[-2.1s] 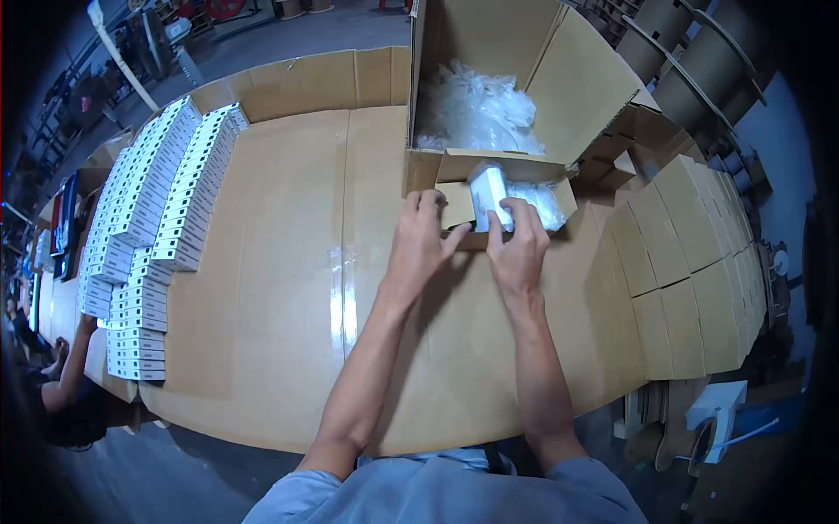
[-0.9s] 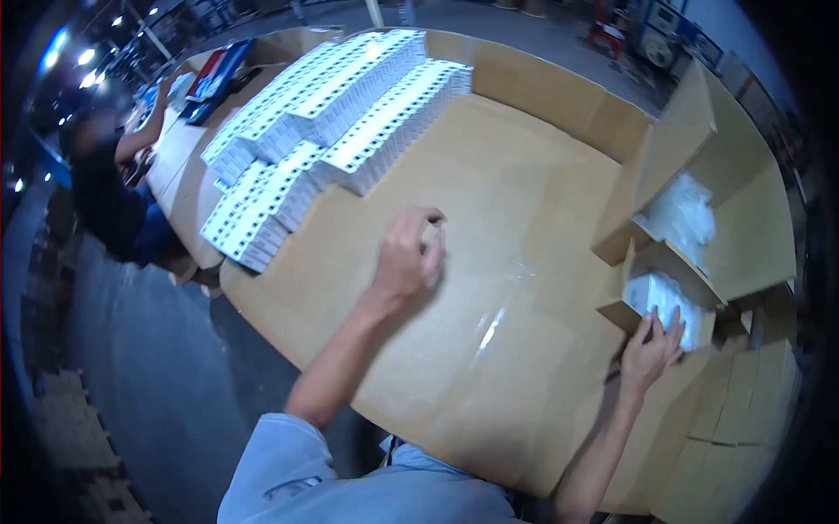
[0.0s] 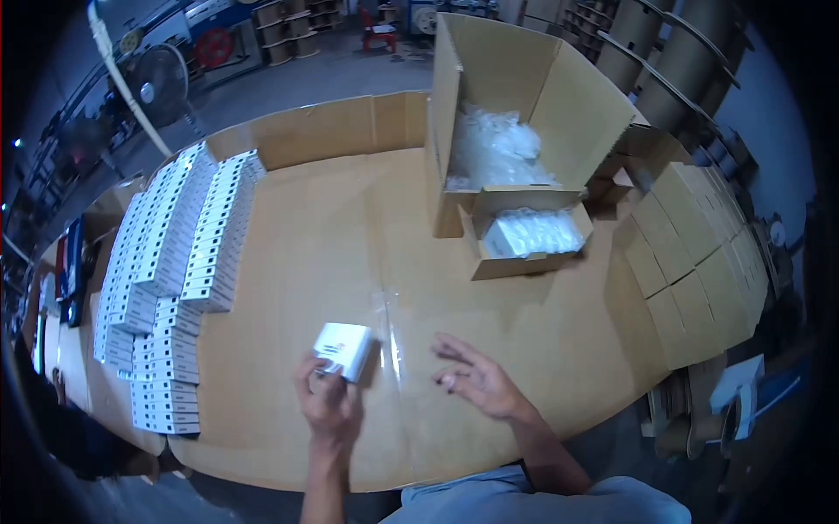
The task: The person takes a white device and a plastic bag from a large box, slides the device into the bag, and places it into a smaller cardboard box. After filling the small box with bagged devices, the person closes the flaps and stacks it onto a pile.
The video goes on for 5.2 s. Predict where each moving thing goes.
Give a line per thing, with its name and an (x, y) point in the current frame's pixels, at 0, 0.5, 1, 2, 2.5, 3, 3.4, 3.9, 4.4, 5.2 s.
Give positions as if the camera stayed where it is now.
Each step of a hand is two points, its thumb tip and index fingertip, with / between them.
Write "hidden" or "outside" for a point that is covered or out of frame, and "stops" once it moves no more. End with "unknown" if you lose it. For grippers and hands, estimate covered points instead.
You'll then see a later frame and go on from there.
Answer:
white square device with logo: (342, 351) (571, 307) (605, 292) (551, 105) (579, 109) (616, 126) (585, 288) (548, 342) stops
clear plastic bag: hidden hidden hidden (509, 130) (539, 121) (577, 103) (545, 301) (517, 336) (511, 339) (516, 358)
left hand: (344, 378)/(341, 368) (525, 173)/(527, 167) (462, 149)/(452, 145) (480, 110)/(470, 107) (521, 116)/(515, 116) (495, 90)/(481, 101) (542, 292)/(535, 288) (464, 330)/(472, 314) (466, 342)/(457, 346) (515, 333)/(509, 329)
right hand: (447, 375)/(441, 338) (574, 324)/(568, 314) (608, 308)/(602, 298) (550, 115)/(550, 112) (568, 117)/(571, 124) (615, 119)/(607, 137) (580, 309)/(575, 297) (544, 354)/(539, 358) (539, 350)/(533, 354) (527, 364)/(533, 359)

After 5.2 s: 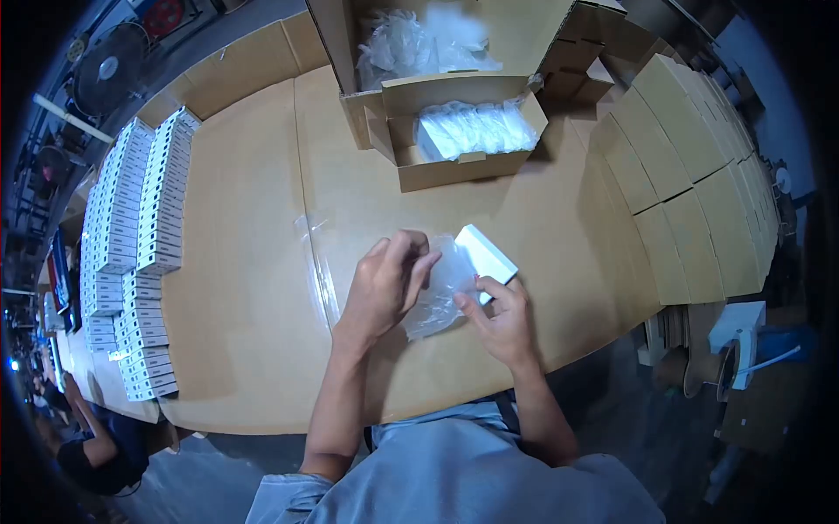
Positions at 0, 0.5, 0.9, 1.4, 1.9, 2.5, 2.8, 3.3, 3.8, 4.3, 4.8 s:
white square device with logo: (484, 263) (480, 264) (513, 213) (467, 261) (443, 269) (428, 269) (426, 284) (434, 281) (433, 278) (430, 285) (413, 232)
clear plastic bag: (438, 288) (425, 274) (447, 298) (440, 301) (437, 307) (426, 296) (429, 281) (434, 281) (433, 277) (429, 282) (414, 233)
left hand: (429, 258)/(419, 253) (442, 304)/(415, 259) (448, 322)/(430, 287) (447, 318)/(432, 281) (420, 282)/(427, 275) (374, 271)/(402, 253) (379, 274)/(391, 235) (420, 283)/(419, 247) (404, 266)/(423, 272) (382, 265)/(396, 244) (358, 275)/(354, 243)
right hand: (459, 294)/(469, 288) (457, 291)/(462, 288) (516, 236)/(555, 193) (478, 254)/(494, 229) (455, 259)/(455, 237) (464, 281)/(465, 273) (473, 281)/(472, 274) (455, 288)/(457, 263) (476, 270)/(476, 263) (450, 293)/(450, 270) (449, 244)/(446, 227)

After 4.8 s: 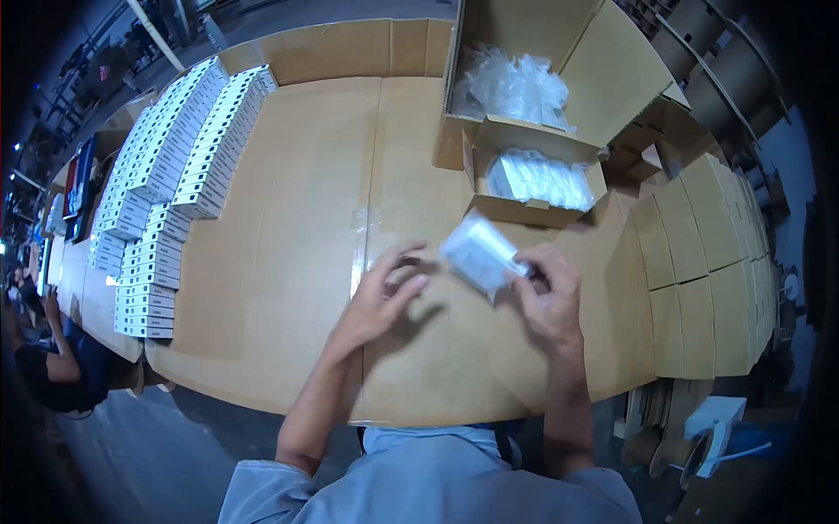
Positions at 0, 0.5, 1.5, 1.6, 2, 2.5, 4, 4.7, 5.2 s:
white square device with logo: (481, 254) (514, 162) (498, 174) stops
clear plastic bag: (481, 255) (515, 163) (498, 174) stops
white square device with logo: (195, 207) (195, 207) (202, 219) (201, 228) (416, 278) (564, 261) (524, 284) (500, 285) (503, 284)
clear plastic bag: hidden hidden hidden hidden hidden hidden (490, 294) (474, 313) (474, 296)
left hand: (423, 279)/(425, 248) (211, 242)/(195, 219) (191, 233)/(184, 216) (191, 245)/(186, 233) (413, 311)/(412, 294) (501, 84)/(482, 75) (478, 266)/(463, 244) (445, 296)/(456, 271) (454, 290)/(451, 293)
right hand: (514, 272)/(519, 257) (520, 191)/(530, 178) (495, 202)/(513, 186) (491, 204)/(511, 186) (448, 303)/(443, 272) (575, 268)/(569, 258) (521, 299)/(518, 289) (524, 287)/(516, 292) (499, 299)/(497, 293)

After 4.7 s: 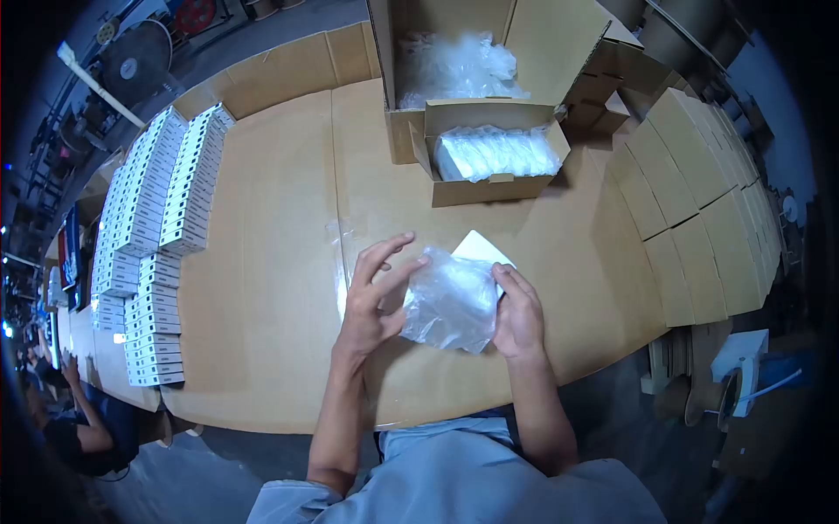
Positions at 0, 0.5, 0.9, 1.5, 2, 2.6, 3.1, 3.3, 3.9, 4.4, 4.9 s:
white square device with logo: (477, 267) (480, 265) (486, 267) (490, 268) (494, 268) (491, 278) (481, 282) (516, 252) (475, 257) (448, 274) (438, 276)
clear plastic bag: (450, 301) (449, 284) (446, 273) (452, 276) (447, 286) (441, 283) (433, 280) (438, 296) (446, 306) (447, 315) (436, 313)
left hand: (416, 290)/(419, 263) (427, 282)/(426, 286) (417, 259)/(398, 241) (435, 259)/(428, 255) (433, 273)/(413, 246) (407, 243)/(391, 224) (448, 296)/(423, 266) (449, 312)/(425, 279) (458, 315)/(440, 280) (423, 284)/(432, 281) (395, 278)/(410, 259)
right hand: (498, 264)/(491, 271) (474, 282)/(472, 276) (476, 281)/(475, 288) (475, 282)/(479, 288) (481, 285)/(486, 293) (475, 295)/(480, 294) (463, 304)/(473, 293) (528, 266)/(516, 248) (485, 262)/(509, 241) (474, 261)/(482, 238) (473, 283)/(473, 275)

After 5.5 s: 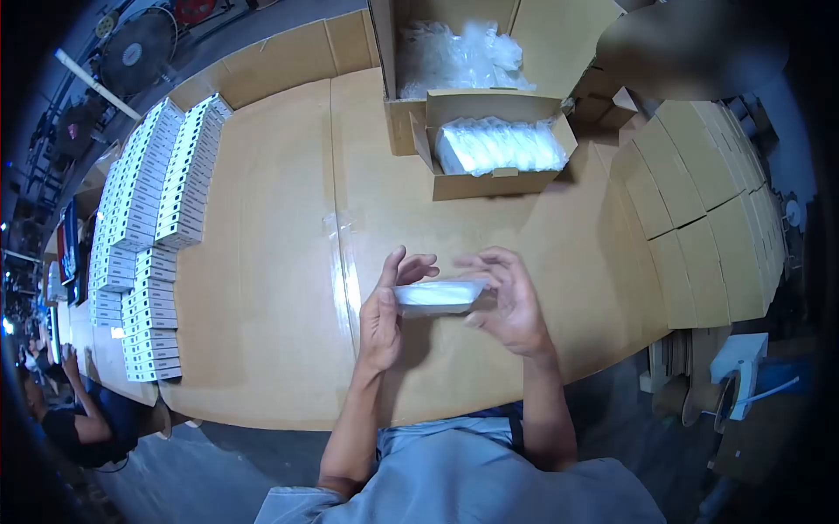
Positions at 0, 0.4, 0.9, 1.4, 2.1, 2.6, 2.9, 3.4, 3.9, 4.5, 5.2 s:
white square device with logo: (437, 296) (443, 296) (442, 292) (447, 298) (460, 136) (472, 139) (450, 153) (440, 151) stops
clear plastic bag: (438, 296) (442, 294) (442, 287) (447, 298) (460, 137) (472, 139) (450, 153) (440, 151) stops
white square device with logo: (178, 238) (178, 238) (178, 238) (178, 238) (178, 238) (178, 241) (182, 246) (407, 262) (553, 236) (597, 178) (500, 259)
clear plastic bag: hidden hidden hidden hidden hidden hidden hidden hidden (455, 64) (515, 87) (444, 266)
left hand: (386, 289)/(395, 240) (417, 286)/(428, 278) (399, 273)/(420, 274) (424, 296)/(428, 276) (219, 263)/(204, 246) (179, 251)/(162, 236) (175, 260)/(166, 245) (399, 302)/(396, 282) (458, 57)/(436, 66) (477, 69)/(467, 64) (447, 277)/(444, 263)
right hand: (469, 301)/(471, 278) (462, 292)/(457, 282) (455, 305)/(453, 284) (467, 308)/(463, 286) (463, 158)/(473, 138) (447, 167)/(445, 147) (436, 190)/(434, 154) (413, 287)/(403, 253) (553, 253)/(548, 239) (592, 208)/(589, 181) (486, 278)/(478, 280)

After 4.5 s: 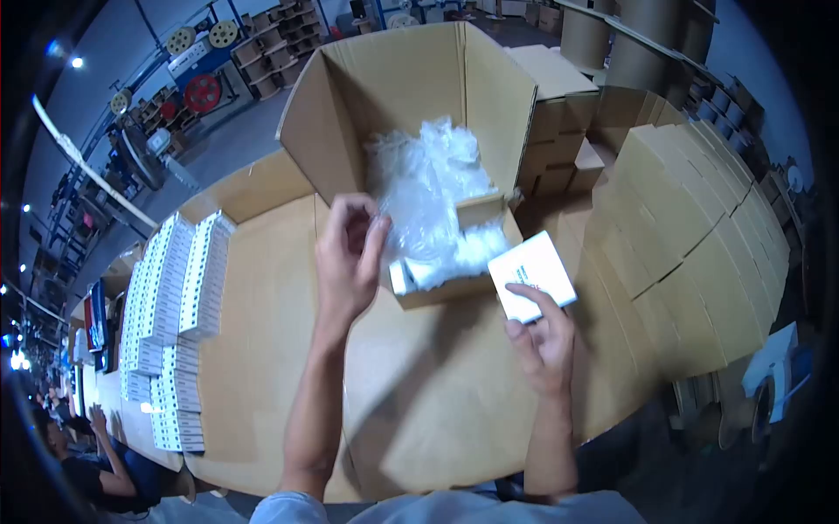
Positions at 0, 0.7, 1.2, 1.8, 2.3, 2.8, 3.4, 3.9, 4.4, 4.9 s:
white square device with logo: (532, 278) (460, 360) (472, 357) (459, 367) (458, 371) (472, 361) (455, 339) (418, 368) (403, 358) (406, 383)
clear plastic bag: (419, 225) (401, 374) (423, 378) (415, 392) (402, 401) (414, 376) (412, 412) (409, 408) (398, 398) (397, 389)
left hand: (382, 219)/(374, 215) (397, 386)/(401, 372) (388, 398)/(388, 395) (399, 373)/(394, 371) (377, 355)/(366, 334) (389, 405)/(377, 372) (413, 414)/(396, 387) (413, 414)/(399, 381) (378, 379)/(386, 373) (353, 379)/(368, 351)
right hand: (504, 323)/(510, 292) (438, 382)/(436, 382) (456, 374)/(452, 383) (428, 402)/(440, 394) (432, 404)/(440, 400) (447, 389)/(447, 391) (454, 368)/(494, 317) (422, 377)/(432, 350) (426, 380)/(430, 353) (435, 378)/(435, 370)

